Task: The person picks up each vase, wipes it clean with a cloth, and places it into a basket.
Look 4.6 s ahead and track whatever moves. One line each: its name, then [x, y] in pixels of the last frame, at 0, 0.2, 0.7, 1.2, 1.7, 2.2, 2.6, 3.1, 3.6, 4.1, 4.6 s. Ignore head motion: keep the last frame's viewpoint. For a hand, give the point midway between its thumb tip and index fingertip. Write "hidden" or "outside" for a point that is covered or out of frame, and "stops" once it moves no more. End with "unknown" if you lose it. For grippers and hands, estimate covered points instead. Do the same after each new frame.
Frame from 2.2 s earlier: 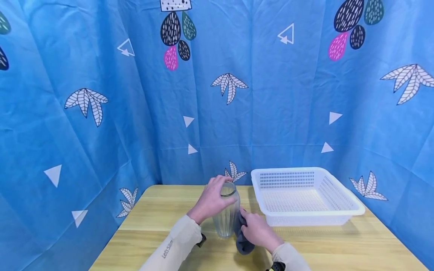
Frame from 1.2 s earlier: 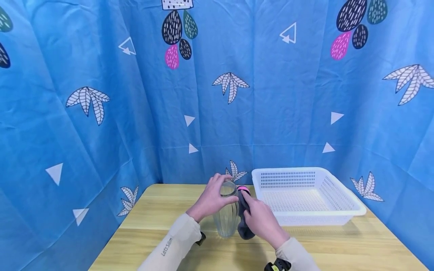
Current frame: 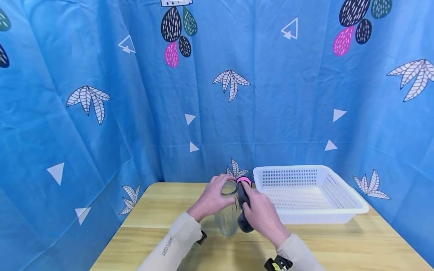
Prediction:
dark gray cloth with pink trim: [243, 205] [243, 210] [243, 234] [246, 225] [244, 206] [245, 226] [245, 224] [245, 206] [245, 223] [246, 225] [244, 203]
right hand: [242, 192] [241, 197] [239, 216] [241, 210] [242, 195] [240, 211] [241, 210] [241, 195] [241, 208] [241, 210] [240, 191]

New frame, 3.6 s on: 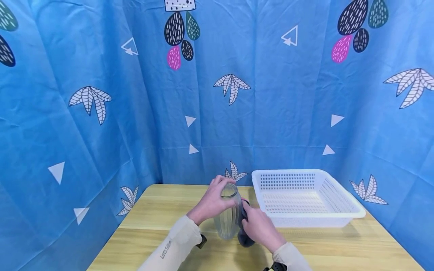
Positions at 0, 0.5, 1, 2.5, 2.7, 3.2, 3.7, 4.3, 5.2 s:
dark gray cloth with pink trim: [244, 225] [245, 227] [243, 205] [244, 208] [244, 206] [244, 225] [244, 232] [245, 205] [245, 235]
right hand: [240, 210] [240, 212] [239, 193] [240, 195] [239, 194] [240, 210] [240, 216] [240, 193] [240, 219]

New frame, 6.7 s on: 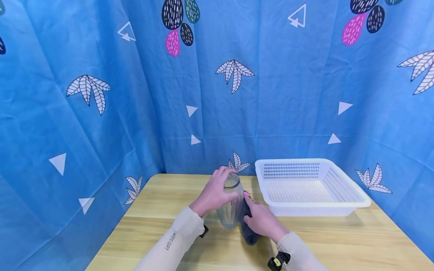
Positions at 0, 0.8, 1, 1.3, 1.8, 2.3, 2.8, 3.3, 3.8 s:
clear ribbed glass vase: [230, 202] [229, 202] [229, 202] [229, 202] [229, 202] [229, 203] [228, 201] [229, 201] [232, 188]
dark gray cloth with pink trim: [248, 224] [259, 221] stops
left hand: [234, 183] [234, 183] [233, 183] [234, 183] [234, 182] [234, 183] [223, 183] [224, 194] [229, 181]
right hand: [242, 206] [288, 189] [308, 185] [328, 182] [345, 186] [349, 188] stops

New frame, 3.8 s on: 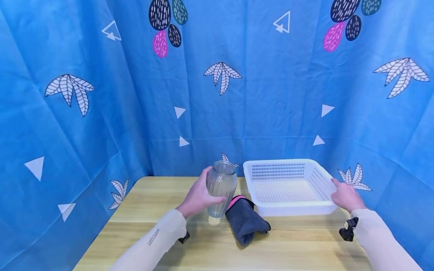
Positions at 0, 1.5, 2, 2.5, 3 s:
clear ribbed glass vase: [221, 189] [285, 166] [286, 176] [287, 184] [285, 185]
left hand: [217, 182] [284, 165] [284, 176] [284, 187] [281, 182]

